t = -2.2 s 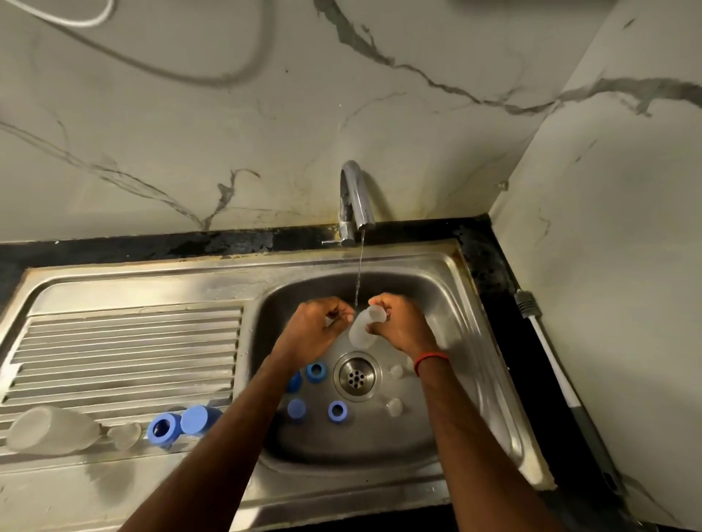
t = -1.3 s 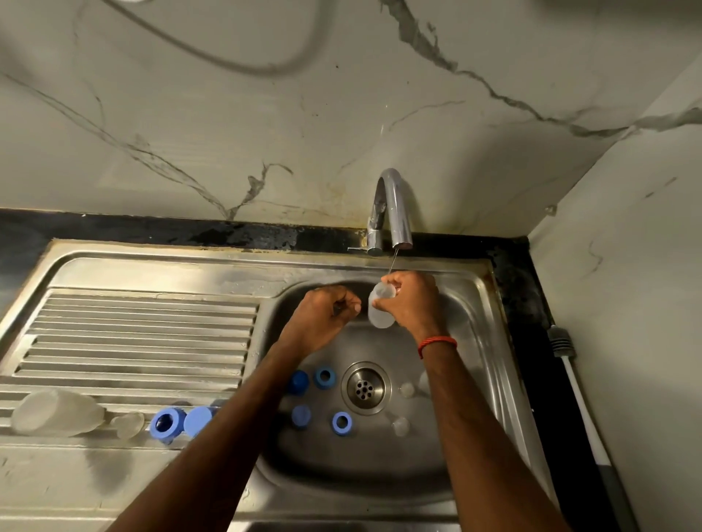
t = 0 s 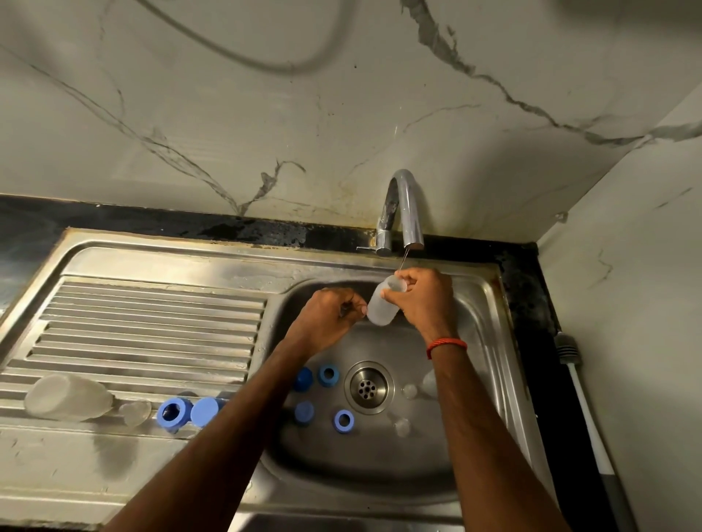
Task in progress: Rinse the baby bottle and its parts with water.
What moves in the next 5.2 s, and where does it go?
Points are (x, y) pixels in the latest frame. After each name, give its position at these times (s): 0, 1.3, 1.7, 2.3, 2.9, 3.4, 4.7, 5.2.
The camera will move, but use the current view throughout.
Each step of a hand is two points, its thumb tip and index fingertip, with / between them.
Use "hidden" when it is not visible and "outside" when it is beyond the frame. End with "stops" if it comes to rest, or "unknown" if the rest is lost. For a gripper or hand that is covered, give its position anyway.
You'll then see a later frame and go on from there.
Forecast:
translucent baby bottle: (385, 302) (383, 296) (381, 291) (384, 290) (379, 302) (387, 284) hidden (386, 283)
left hand: (361, 309)/(364, 307) (354, 308)/(356, 305) (347, 303)/(350, 301) (351, 300)/(352, 300) (366, 276)/(368, 267) (369, 264)/(375, 275) (370, 254)/(381, 262) (377, 257)/(369, 239)
right hand: (383, 293)/(399, 272) (382, 291)/(398, 272) (379, 286)/(396, 266) (380, 292)/(397, 270) (399, 271)/(390, 270) (389, 262)/(380, 259) (385, 258)/(386, 263) (376, 282)/(381, 266)

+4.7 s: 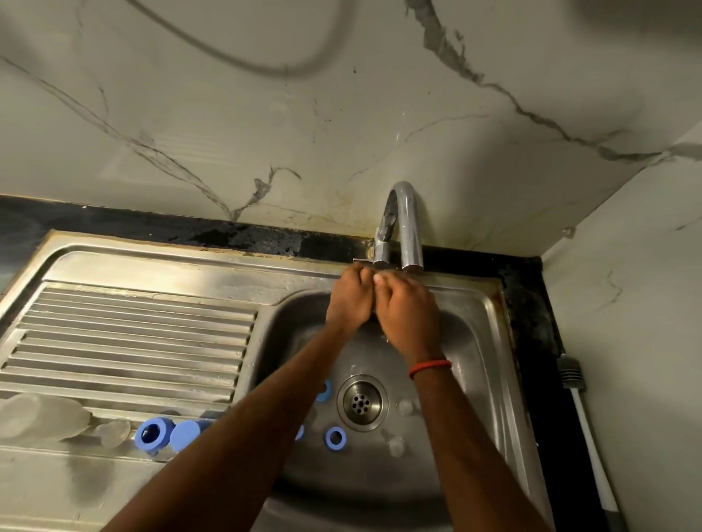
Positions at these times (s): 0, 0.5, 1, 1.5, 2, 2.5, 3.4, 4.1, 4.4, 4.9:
translucent baby bottle: hidden (382, 301) (395, 310) (400, 305) (393, 298) (393, 312) (395, 306) (391, 287) (397, 304) (387, 320)
left hand: (366, 268)/(378, 277) (373, 274)/(366, 254) (345, 274)/(353, 277) (345, 277)/(355, 280) (349, 283)/(358, 289) (347, 282)/(356, 288) (375, 288)/(388, 293) (376, 266)/(390, 287) (391, 293)/(397, 284) (375, 294)/(380, 300)
right hand: (382, 275)/(382, 279) (371, 300)/(378, 281) (384, 322)/(390, 286) (386, 321)/(395, 282) (384, 316)/(391, 276) (381, 327)/(391, 289) (407, 283)/(388, 304) (404, 261)/(405, 259) (408, 269)/(397, 283) (382, 309)/(379, 296)

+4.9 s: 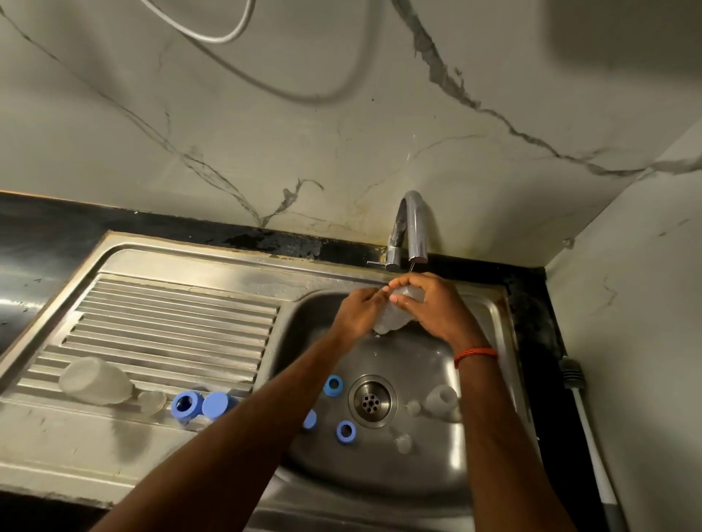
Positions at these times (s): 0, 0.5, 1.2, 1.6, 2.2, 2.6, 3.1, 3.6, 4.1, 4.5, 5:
translucent baby bottle: (397, 310) (390, 314) (381, 324) (296, 300) (138, 316) (126, 332) (127, 338) stops
left hand: (387, 287)/(392, 295) (369, 303)/(374, 307) (346, 321)/(350, 316) (262, 291)/(262, 269) (101, 284)/(112, 277) (75, 294)/(87, 288) (80, 298)/(93, 293) (89, 291)/(105, 282) (222, 298)/(231, 274) (333, 338)/(342, 311) (377, 362)/(383, 340)
right hand: (393, 298)/(390, 288) (383, 322)/(382, 287) (374, 333)/(368, 301) (283, 317)/(284, 275) (119, 334)/(111, 285) (107, 350)/(103, 306) (111, 359)/(103, 306) (135, 343)/(121, 281) (248, 331)/(258, 292) (360, 373)/(371, 343) (390, 434)/(393, 410)

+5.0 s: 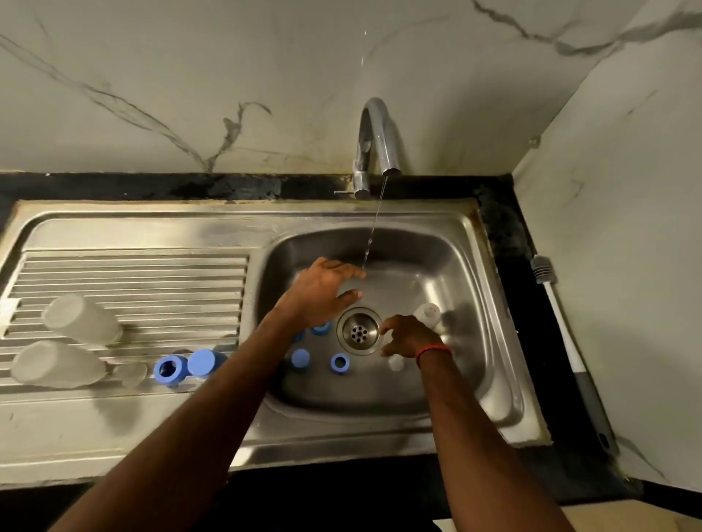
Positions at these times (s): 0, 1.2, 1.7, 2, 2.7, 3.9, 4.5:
clear silicone bottle nipple: (396, 362) hidden hidden hidden (378, 216) (370, 216) (376, 224)
left hand: (360, 292)/(362, 270) (366, 216)/(377, 223) (359, 209)/(371, 217) (365, 216)/(377, 215) (353, 214)/(358, 211) (364, 218)/(371, 219) (365, 218)/(382, 224)
right hand: (382, 357)/(381, 335) (376, 206)/(372, 217) (372, 201)/(369, 207) (388, 190)/(373, 208) (370, 233)/(375, 201) (374, 212)/(369, 205) (372, 220)/(374, 214)

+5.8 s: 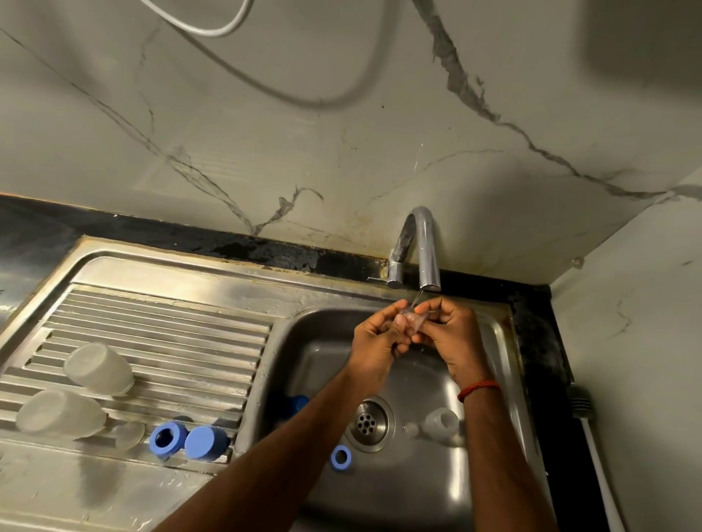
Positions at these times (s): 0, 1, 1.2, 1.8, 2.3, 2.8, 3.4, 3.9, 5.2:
clear silicone bottle nipple: (414, 320) (418, 322) (416, 323) (399, 303) (409, 311) (406, 323) (407, 343) (339, 335) hidden
left hand: (407, 321)/(409, 310) (415, 330)/(418, 319) (404, 325)/(411, 316) (389, 296)/(396, 301) (401, 309)/(409, 305) (382, 320)/(388, 319) (382, 349)/(384, 350) (316, 353)/(318, 351) (55, 339)/(65, 321)
right hand: (408, 319)/(416, 314) (414, 319)/(413, 319) (412, 323)/(412, 319) (398, 301)/(398, 291) (404, 310)/(403, 298) (395, 335)/(404, 306) (396, 346)/(398, 337) (341, 335)/(334, 322) (148, 386)/(135, 384)

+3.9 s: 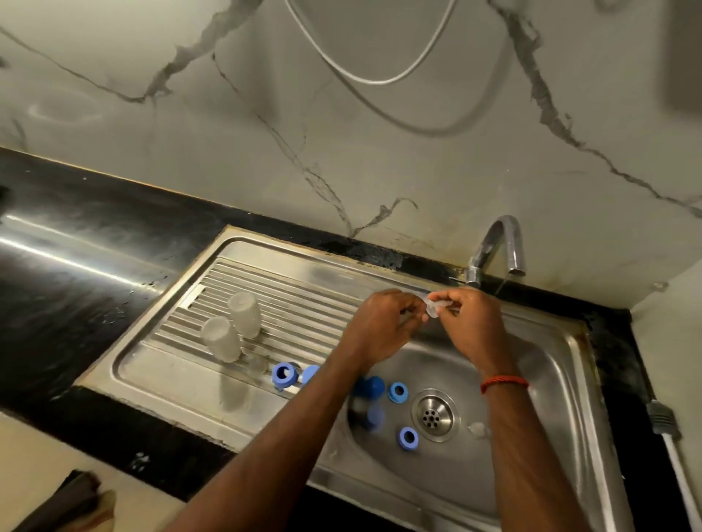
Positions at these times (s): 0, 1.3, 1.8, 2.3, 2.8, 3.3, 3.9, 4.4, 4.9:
clear silicone bottle nipple: (434, 307) hidden (278, 347) stops
blue bottle screw ring: (408, 438) (408, 438) (408, 438) (408, 438) (408, 438) (408, 438) (411, 424) (477, 302) (481, 300)
left hand: (421, 311)/(421, 312) (239, 277)/(242, 268) (247, 273)/(250, 264) (330, 275)/(333, 265) (407, 323)/(411, 311) (422, 350)/(424, 336) (420, 347)/(419, 335) (478, 307)/(482, 309) (480, 299)/(490, 309)
right hand: (438, 305)/(433, 294) (278, 330)/(268, 328) (288, 338)/(275, 327) (349, 307)/(355, 297) (418, 360)/(423, 355) (410, 425)/(410, 410) (408, 440)/(403, 423) (486, 293)/(475, 286) (494, 281)/(477, 288)

